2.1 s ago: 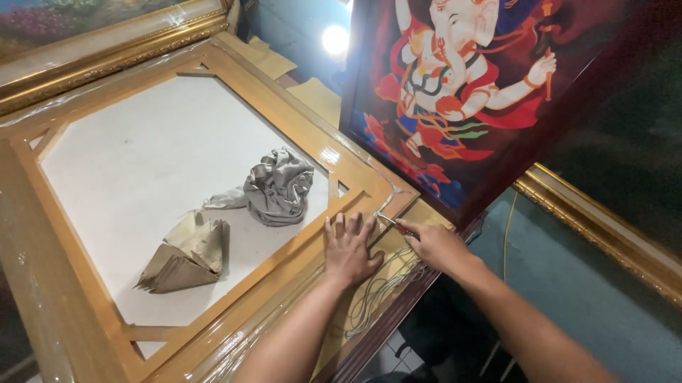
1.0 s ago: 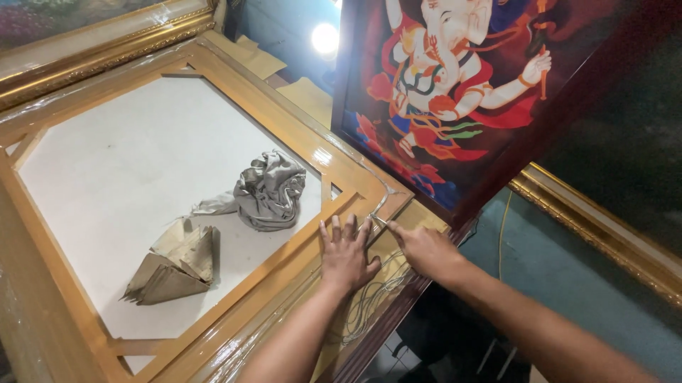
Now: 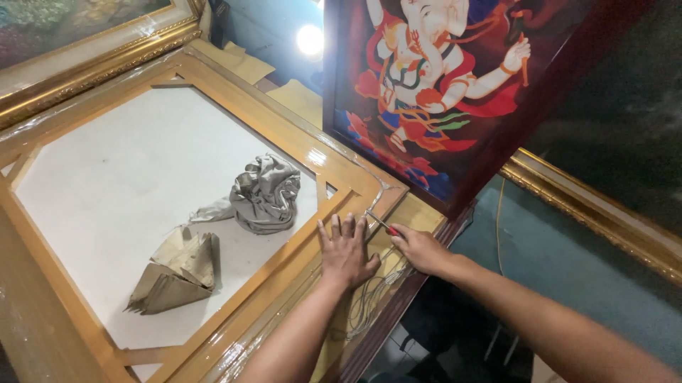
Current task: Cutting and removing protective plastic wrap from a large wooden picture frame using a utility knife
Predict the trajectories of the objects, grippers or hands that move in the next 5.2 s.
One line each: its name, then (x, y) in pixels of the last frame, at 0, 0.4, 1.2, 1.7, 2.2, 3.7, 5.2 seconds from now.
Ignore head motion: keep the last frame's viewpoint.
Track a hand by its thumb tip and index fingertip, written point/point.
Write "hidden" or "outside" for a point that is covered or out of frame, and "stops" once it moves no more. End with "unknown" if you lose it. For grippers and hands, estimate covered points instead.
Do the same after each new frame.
red-handled screwdriver: (391, 230) (389, 222) (397, 224) (395, 223) (394, 227) (394, 227) (378, 236)
right hand: (393, 237)/(391, 226) (403, 232)/(389, 219) (398, 233)/(397, 223) (402, 230)/(396, 220) (394, 234)/(392, 224) (399, 236)/(397, 229) (374, 236)/(371, 245)

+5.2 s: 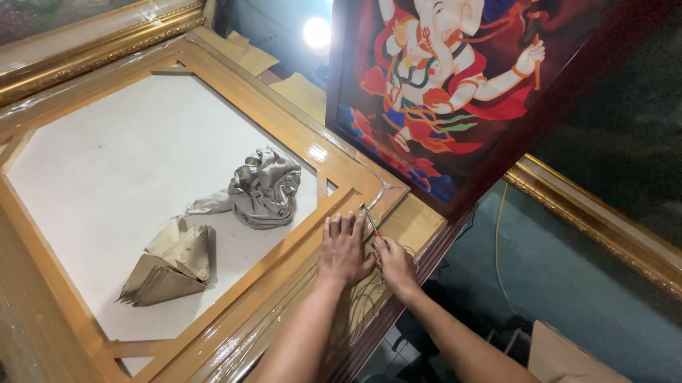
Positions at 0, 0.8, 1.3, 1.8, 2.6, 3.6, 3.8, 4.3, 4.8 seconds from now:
red-handled screwdriver: (378, 236) (381, 233) (389, 230) (369, 195) (365, 193) (267, 356) outside outside outside
left hand: (372, 259)/(363, 216) (374, 256)/(366, 214) (373, 257)/(365, 217) (375, 258)/(360, 218) (377, 256)/(362, 217) outside outside outside outside
right hand: (375, 236)/(371, 244) (382, 236)/(377, 241) (385, 233)/(383, 240) (367, 203)/(370, 205) (362, 204)/(370, 210) (252, 376)/(265, 381) outside outside outside

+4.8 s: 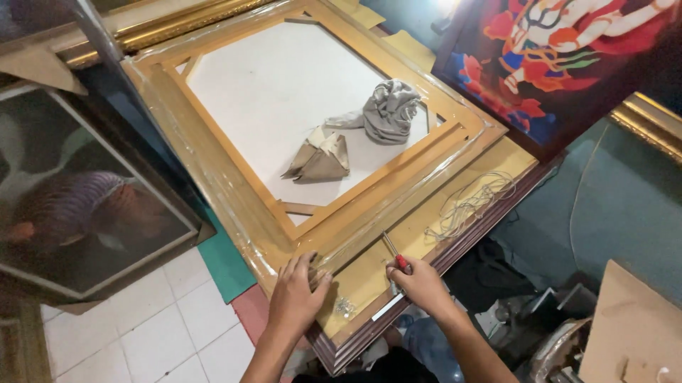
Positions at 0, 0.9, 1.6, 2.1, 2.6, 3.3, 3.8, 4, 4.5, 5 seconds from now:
red-handled screwdriver: (401, 262) (507, 160) (514, 129) (511, 128) (511, 134) (499, 110) (509, 141) (469, 187) (372, 253) (390, 264)
left hand: (328, 274)/(316, 254) (456, 174)/(452, 162) (487, 156)/(484, 129) (487, 157)/(485, 130) (488, 156)/(484, 130) (487, 155)/(483, 131) (477, 165)/(469, 137) (418, 213)/(408, 192) (331, 292)/(326, 262) (335, 278)/(323, 266)
right hand: (389, 269)/(388, 273) (504, 167)/(504, 160) (524, 137)/(508, 131) (520, 138)/(512, 137) (512, 142)/(504, 132) (489, 121)/(498, 115) (484, 151)/(498, 146) (450, 196)/(459, 195) (370, 276)/(371, 266) (380, 287)/(382, 272)

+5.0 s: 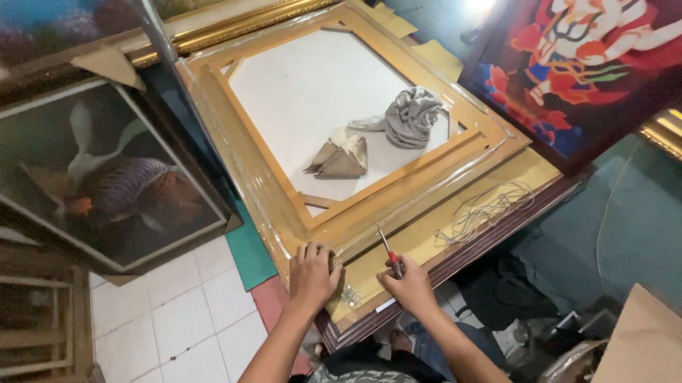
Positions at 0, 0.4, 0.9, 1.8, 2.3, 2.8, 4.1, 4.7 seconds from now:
red-handled screwdriver: (393, 260) (452, 224) (515, 193) (540, 142) (535, 155) (544, 137) (512, 119) (506, 129)
left hand: (340, 268)/(331, 256) (397, 222)/(387, 221) (474, 172)/(463, 175) (510, 162)/(512, 135) (510, 167)/(513, 135) stops
right hand: (382, 280)/(385, 267) (438, 235)/(440, 231) (503, 198)/(503, 197) (544, 149)/(535, 142) (536, 154)/(531, 151) (541, 137)/(534, 144) (520, 123)/(516, 119) (521, 132)/(510, 123)

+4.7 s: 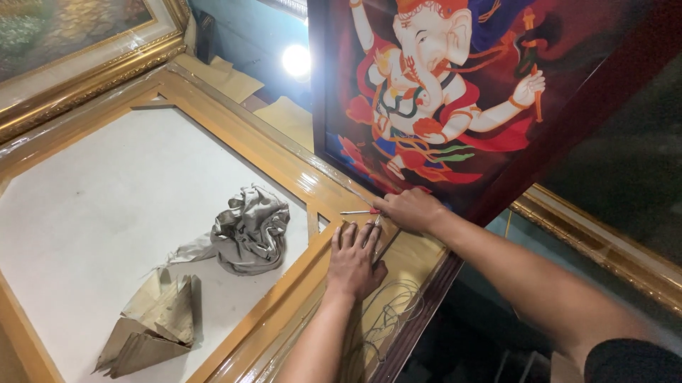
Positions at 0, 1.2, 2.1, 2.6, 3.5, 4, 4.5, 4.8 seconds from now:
red-handled screwdriver: (374, 211) outside outside (357, 366) (394, 226) (389, 222) (399, 225) (380, 193)
left hand: (382, 267)/(378, 226) outside outside outside (394, 241)/(381, 211) (393, 246)/(381, 218) (378, 232)/(374, 214) (377, 230)/(372, 213)
right hand: (390, 213)/(376, 202) outside outside (355, 373)/(361, 333) (390, 231)/(389, 221) (386, 225)/(387, 217) (397, 221)/(395, 232) (383, 203)/(383, 196)

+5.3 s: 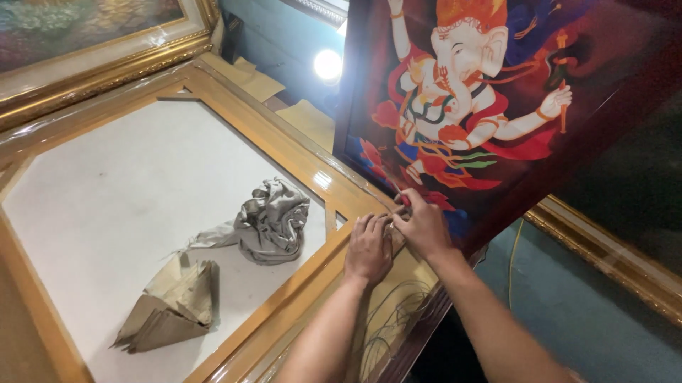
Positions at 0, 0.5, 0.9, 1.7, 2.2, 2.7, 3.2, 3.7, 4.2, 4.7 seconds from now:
red-handled screwdriver: (404, 199) outside outside outside outside stops
stack of cardboard corner protectors: (169, 305) (169, 305) (169, 305) (169, 305) (172, 310) (234, 319) (412, 321) (390, 336) stops
crumpled grey cloth: (272, 221) (272, 221) (272, 221) (272, 221) (272, 221) (272, 221) (272, 221) (283, 221) (372, 199) (225, 309)
left hand: (390, 238)/(390, 221) outside outside outside (184, 358)/(130, 296) (253, 364)/(229, 322) (401, 339)/(396, 299) (275, 248)/(259, 203) (315, 212)/(306, 211) (162, 319)/(163, 298)
right hand: (393, 213)/(396, 199) outside outside outside (284, 328)/(275, 314) (272, 349)/(287, 314) (395, 320)/(417, 306) (328, 316)/(337, 287) (366, 197)/(379, 167) (231, 356)/(221, 335)

